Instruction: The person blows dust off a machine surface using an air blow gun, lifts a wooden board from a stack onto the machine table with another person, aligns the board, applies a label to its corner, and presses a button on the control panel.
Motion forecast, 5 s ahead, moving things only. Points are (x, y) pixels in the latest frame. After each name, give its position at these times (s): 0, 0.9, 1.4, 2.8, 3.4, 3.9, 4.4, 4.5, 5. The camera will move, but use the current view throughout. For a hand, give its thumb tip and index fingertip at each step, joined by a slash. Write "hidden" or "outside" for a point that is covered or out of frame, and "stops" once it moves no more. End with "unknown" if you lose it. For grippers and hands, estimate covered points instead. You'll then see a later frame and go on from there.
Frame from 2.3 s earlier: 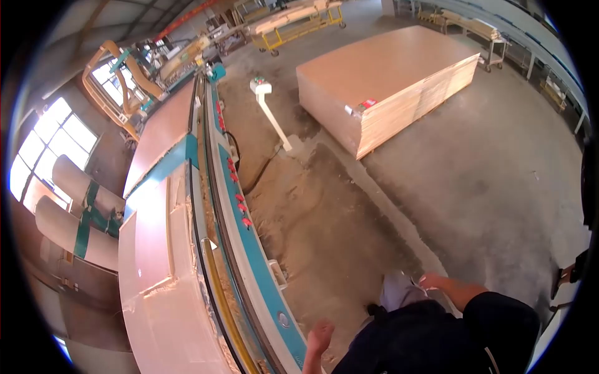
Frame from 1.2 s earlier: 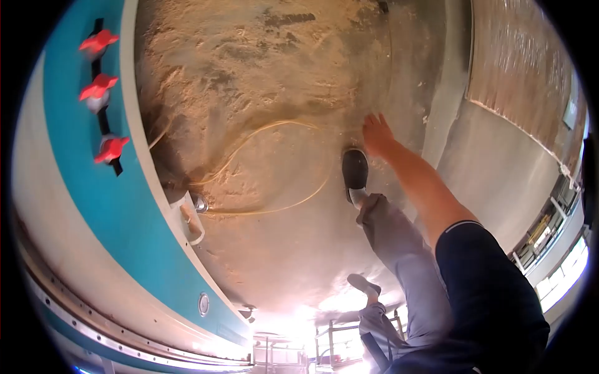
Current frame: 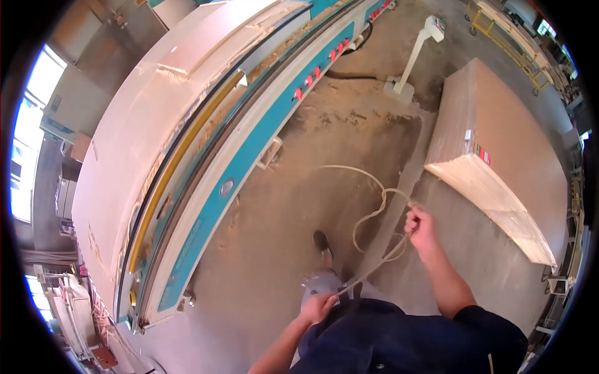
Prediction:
metal air blow gun: hidden outside (139, 361) (149, 370) (141, 353) (119, 328) (136, 337) (142, 344) (146, 351)
thin yellowish air hose: (386, 192) (211, 335) (221, 357) (209, 347) (216, 343) (188, 310) (212, 323) (215, 326) (220, 319)
left hand: (336, 297)/(335, 298) outside outside (153, 373)/(157, 373) outside outside outside stops
right hand: (414, 209)/(409, 207) outside (141, 364)/(145, 366) (145, 368)/(150, 370) (138, 351)/(144, 355) (118, 327)/(126, 333) (135, 338)/(141, 341) (139, 343)/(145, 346) (144, 352)/(152, 354)

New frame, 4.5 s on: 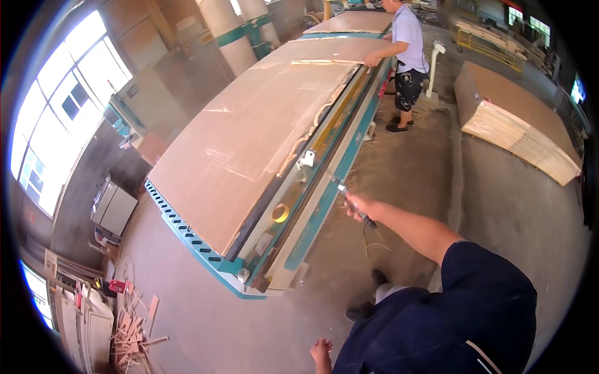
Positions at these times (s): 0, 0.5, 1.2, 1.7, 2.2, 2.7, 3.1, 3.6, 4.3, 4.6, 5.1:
metal air blow gun: (348, 197) (341, 227) (333, 182) (335, 182) (355, 124) (369, 115) (366, 103) (300, 107) (225, 107) (219, 114) (217, 137)
thin yellowish air hose: (374, 246) (376, 240) (378, 233) (381, 219) (396, 164) (409, 147) (394, 148) (329, 127) hidden hidden hidden
left hand: (323, 339)/(326, 340) (333, 326)/(335, 325) (352, 364)/(355, 365) (339, 353)/(342, 354) (362, 295)/(363, 296) (352, 238)/(355, 242) (318, 223)/(316, 226) (243, 177)/(232, 178) (237, 168)/(227, 171) stops
right hand: (347, 192)/(347, 207) (341, 225)/(344, 239) (335, 185)/(340, 196) (337, 182)/(344, 193) (355, 123)/(363, 132) (368, 114)/(373, 122) (364, 102)/(368, 109) (300, 109)/(304, 116) (227, 108)/(234, 111) (220, 115)/(224, 118) (219, 134)/(223, 137)

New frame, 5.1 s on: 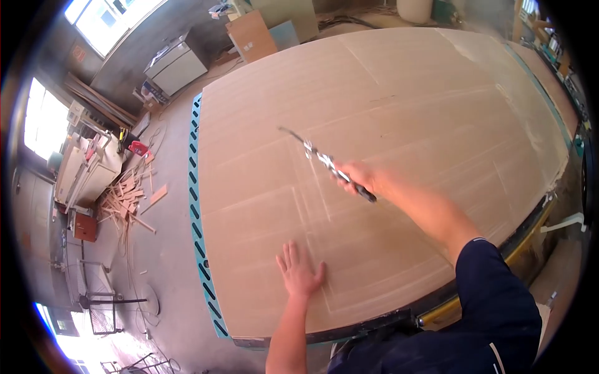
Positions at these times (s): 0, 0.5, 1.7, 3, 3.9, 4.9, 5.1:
metal air blow gun: (329, 165) (377, 292) (511, 281) (572, 193) (552, 182) (522, 87) (538, 105)
thin yellowish air hose: hidden hidden (481, 354) (561, 243) hidden (555, 189) (554, 186)
left hand: (320, 264)/(303, 248) (326, 242)/(348, 245) (411, 324)/(407, 317) (532, 176)/(527, 162) (532, 173)/(525, 160) (528, 160)/(522, 150) (528, 160)/(522, 150)
right hand: (339, 161)/(340, 175) (382, 308)/(383, 311) (515, 282)/(506, 292) (571, 194)/(568, 203) (555, 183)/(553, 190) (522, 89)/(523, 98) (537, 105)/(537, 113)

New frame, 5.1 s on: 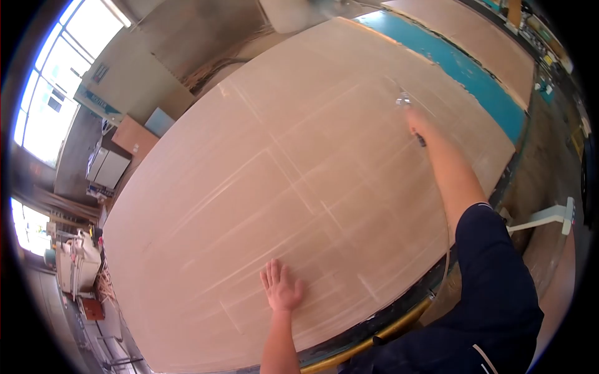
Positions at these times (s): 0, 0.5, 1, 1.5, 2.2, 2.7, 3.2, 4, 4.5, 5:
metal air blow gun: (407, 106) (442, 102) (513, 195) (541, 218) (474, 90) (409, 46) (425, 55) (467, 226) (262, 127) (280, 119)
thin yellowish air hose: (446, 262) (473, 272) (496, 281) (515, 288) (514, 168) hidden hidden hidden hidden hidden
left hand: (300, 281)/(286, 267) (299, 282)/(286, 268) (300, 283)/(285, 270) (347, 266)/(327, 254) (416, 185)/(397, 172) (414, 185)/(395, 174) (415, 185)/(397, 175) (309, 264)/(290, 252) (241, 296)/(223, 292) (241, 297)/(224, 292)
right hand: (402, 109)/(409, 122) (445, 106)/(447, 119) (511, 193)/(504, 206) (543, 215)/(538, 225) (474, 88)/(476, 99) (409, 48)/(414, 56) (427, 59)/(431, 70) (471, 233)/(473, 238) (266, 133)/(279, 138) (284, 126)/(296, 133)

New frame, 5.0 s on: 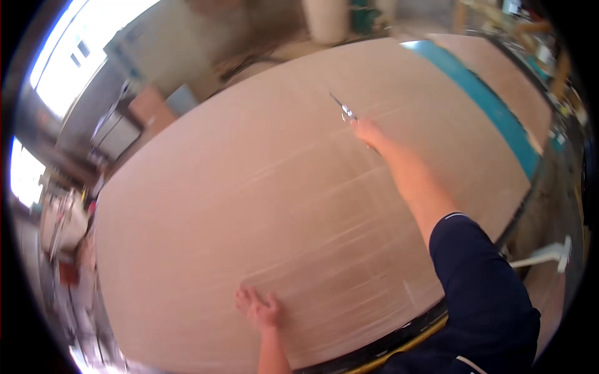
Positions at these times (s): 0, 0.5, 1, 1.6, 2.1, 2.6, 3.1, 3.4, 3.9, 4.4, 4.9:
metal air blow gun: (350, 114) (507, 254) (474, 342) outside (179, 326) (115, 314) outside outside hidden hidden hidden
left hand: (271, 296)/(250, 289) (275, 300)/(252, 292) (173, 348)/(162, 341) (174, 360)/(164, 350) (120, 323)/(114, 315) (111, 311)/(107, 305) (112, 313)/(107, 307) (125, 346)/(120, 336) outside unknown
right hand: (354, 121)/(361, 132) (506, 258)/(499, 267) (469, 344)/(461, 351) outside (180, 334)/(187, 333) (117, 319)/(125, 323) outside outside unknown

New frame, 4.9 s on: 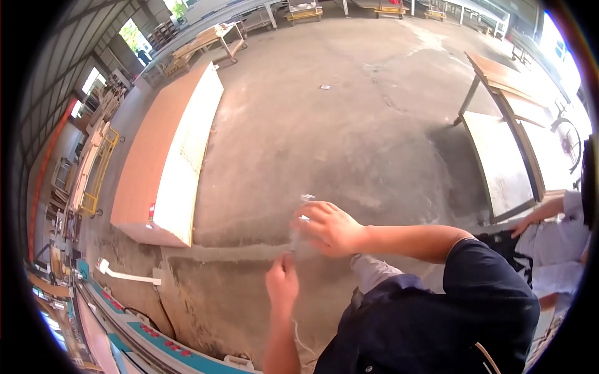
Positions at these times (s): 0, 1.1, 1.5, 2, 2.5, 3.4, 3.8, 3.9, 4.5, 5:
metal air blow gun: (301, 221) (280, 73) (271, 64) (277, 68) (250, 104) (257, 79) hidden hidden hidden hidden
thin yellowish air hose: (299, 338) (259, 152) (268, 102) (273, 99) (246, 145) (257, 179) (236, 186) (227, 190) (238, 212) (233, 215)
left hand: (293, 258)/(289, 255) (279, 81)/(278, 87) (274, 65)/(278, 70) (287, 68)/(284, 72) (324, 84)/(329, 90) (247, 162)/(252, 166) (238, 184)/(244, 189) (227, 193)/(231, 190) (243, 242)/(247, 242) (240, 249)/(240, 256)
right hand: (309, 239)/(295, 224) (277, 76)/(282, 75) (274, 61)/(273, 64) (275, 70)/(277, 69) (253, 107)/(254, 106) (257, 69)/(255, 74) (239, 69)/(237, 72) (234, 68)/(232, 71) (231, 70)/(230, 71) (233, 78)/(233, 80)

